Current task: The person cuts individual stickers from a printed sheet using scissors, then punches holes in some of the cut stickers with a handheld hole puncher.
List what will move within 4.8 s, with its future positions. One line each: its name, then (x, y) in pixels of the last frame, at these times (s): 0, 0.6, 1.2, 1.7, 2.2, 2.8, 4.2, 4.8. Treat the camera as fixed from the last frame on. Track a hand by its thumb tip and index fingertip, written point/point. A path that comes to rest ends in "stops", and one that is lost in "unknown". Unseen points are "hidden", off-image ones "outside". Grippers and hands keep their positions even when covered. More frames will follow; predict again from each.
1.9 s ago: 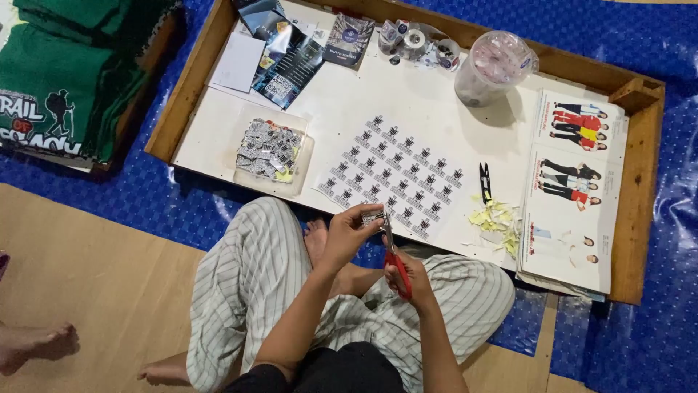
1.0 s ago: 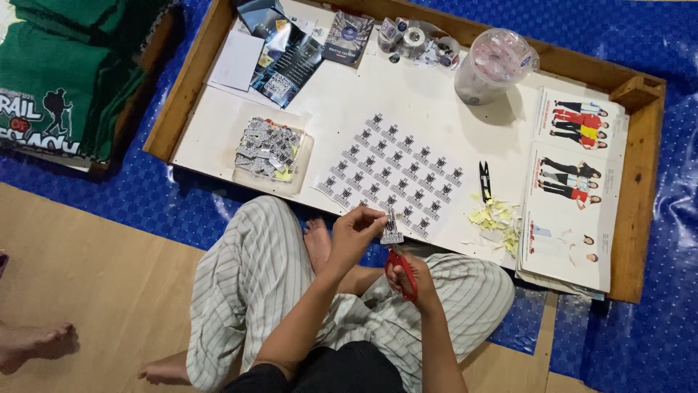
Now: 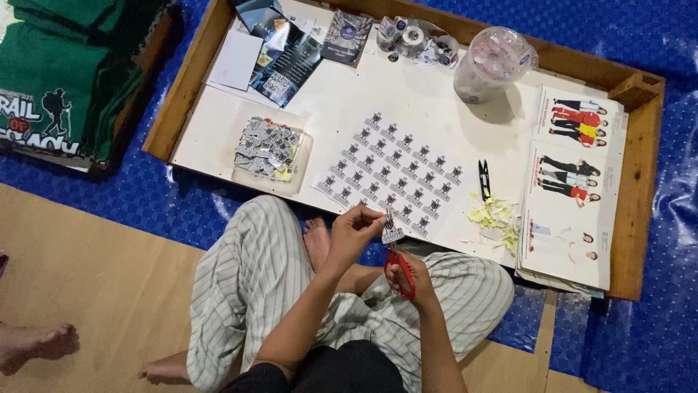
red-handled scissors: (395, 258) (397, 255) (401, 256) (404, 253) (451, 238) (480, 229) (409, 239) (415, 236)
small black-and-white sticker: (390, 229) (387, 229) (384, 230) (382, 229) (424, 212) (384, 199) (393, 249) (392, 245)
left hand: (386, 220)/(383, 215) (383, 221)/(382, 214) (381, 220)/(383, 214) (380, 220)/(383, 213) (430, 200)/(429, 191) (386, 195)/(392, 192) (390, 245)/(391, 242) (388, 243)/(387, 241)
right hand: (390, 263)/(393, 274) (389, 264)/(390, 271) (392, 265)/(387, 257) (393, 269)/(393, 244) (436, 246)/(443, 226) (480, 224)/(472, 218) (393, 248)/(404, 221) (396, 246)/(410, 220)

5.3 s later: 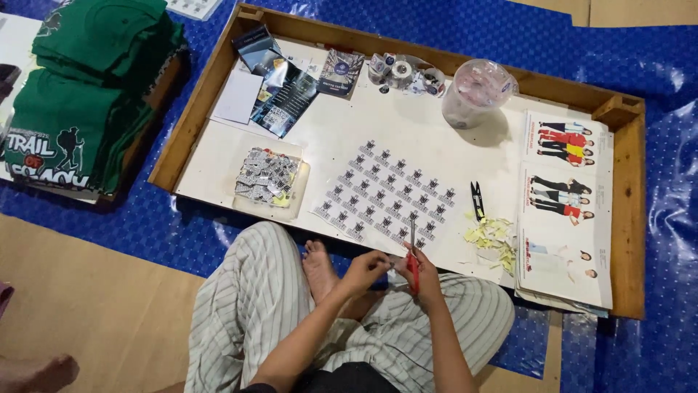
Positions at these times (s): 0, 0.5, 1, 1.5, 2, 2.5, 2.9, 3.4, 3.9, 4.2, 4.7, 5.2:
red-handled scissors: (413, 257) (421, 256) (411, 256) (416, 252) (388, 274) stops
small black-and-white sticker: (392, 265) (395, 254) (390, 252) (383, 241) (379, 237) stops
left hand: (388, 267)/(389, 263) (393, 260)/(390, 257) (384, 257)/(393, 245) (386, 248)/(387, 233) (382, 240)/(378, 227) (382, 245)/(379, 224) stops
right hand: (394, 270)/(406, 243) (402, 263)/(415, 242) (392, 265)/(404, 243) (399, 257)/(410, 234) (378, 281)/(371, 275) (380, 278)/(380, 286) (380, 277)/(379, 288) (381, 274)/(381, 287) (381, 275)/(383, 287) (380, 275)/(383, 288) (379, 274)/(380, 289) (383, 280)/(381, 268)

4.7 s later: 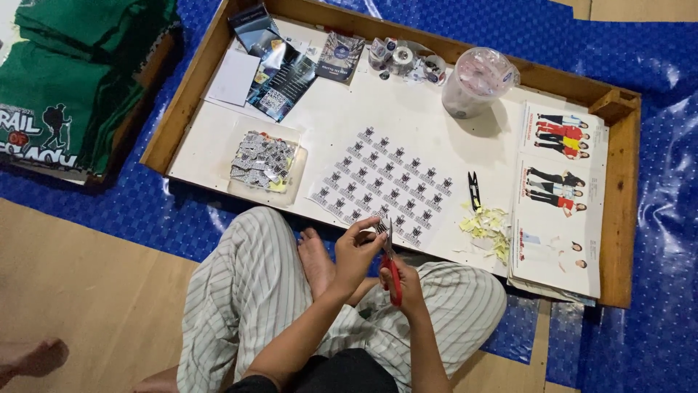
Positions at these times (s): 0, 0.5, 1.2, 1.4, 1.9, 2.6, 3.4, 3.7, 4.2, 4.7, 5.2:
left hand: (385, 237)/(377, 221) (384, 238)/(379, 218) (385, 235)/(385, 214) (383, 236)/(385, 215) (380, 238)/(385, 215) (380, 239)/(385, 215) (381, 235)/(382, 217) (381, 235)/(378, 225) (383, 239)/(370, 236) (383, 236)/(369, 233) (382, 237)/(366, 227)
right hand: (379, 265)/(379, 280) (382, 271)/(379, 259) (381, 270)/(377, 269) (380, 272)/(382, 283) (379, 273)/(383, 287) (376, 276)/(383, 289) (377, 272)/(379, 285) (382, 272)/(381, 286) (392, 272)/(390, 279) (385, 276)/(385, 287) (385, 281)/(384, 293)

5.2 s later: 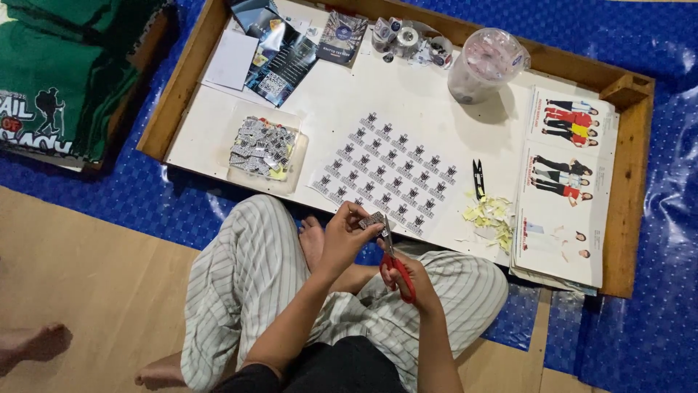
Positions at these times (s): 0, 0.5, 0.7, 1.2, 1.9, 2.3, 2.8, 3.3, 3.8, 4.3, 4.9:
small black-and-white sticker: (373, 222) (373, 222) (373, 223) (376, 224) (378, 224) (378, 225) (378, 226) (371, 220) (366, 214) (371, 213) (367, 206)
left hand: (383, 225)/(366, 215) (387, 225)/(371, 217) (386, 226)/(371, 216) (384, 229)/(372, 220) (386, 229)/(373, 222) (385, 229)/(371, 222) (390, 228)/(375, 222) (377, 220)/(368, 214) (373, 217)/(373, 207) (377, 227)/(375, 203) (369, 216)/(371, 211)
right hand: (385, 271)/(384, 283) (387, 266)/(379, 273) (388, 262)/(378, 270) (386, 261)/(382, 271) (387, 261)/(384, 273) (384, 260)/(383, 274) (384, 262)/(385, 275) (378, 265)/(378, 271) (370, 264)/(373, 241) stops

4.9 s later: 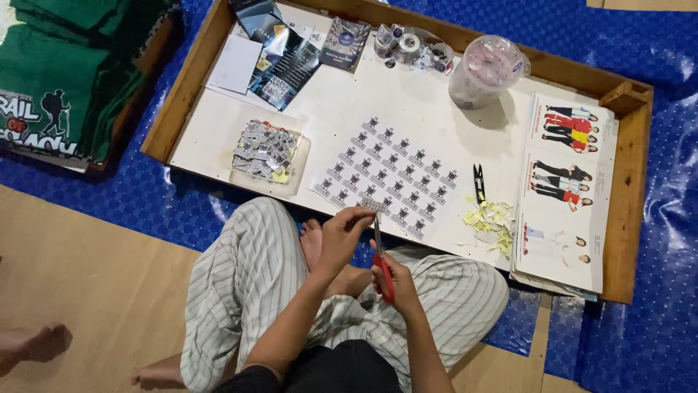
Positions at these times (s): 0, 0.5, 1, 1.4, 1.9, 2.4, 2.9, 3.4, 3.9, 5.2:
right hand: (371, 266)/(370, 245) (374, 267)/(371, 246) (375, 267)/(370, 271) (378, 267)/(379, 281) (378, 266)/(380, 282) (380, 267)/(374, 267) (381, 265)/(372, 254) (382, 264)/(373, 265) (383, 261)/(379, 273) (380, 263)/(381, 278)

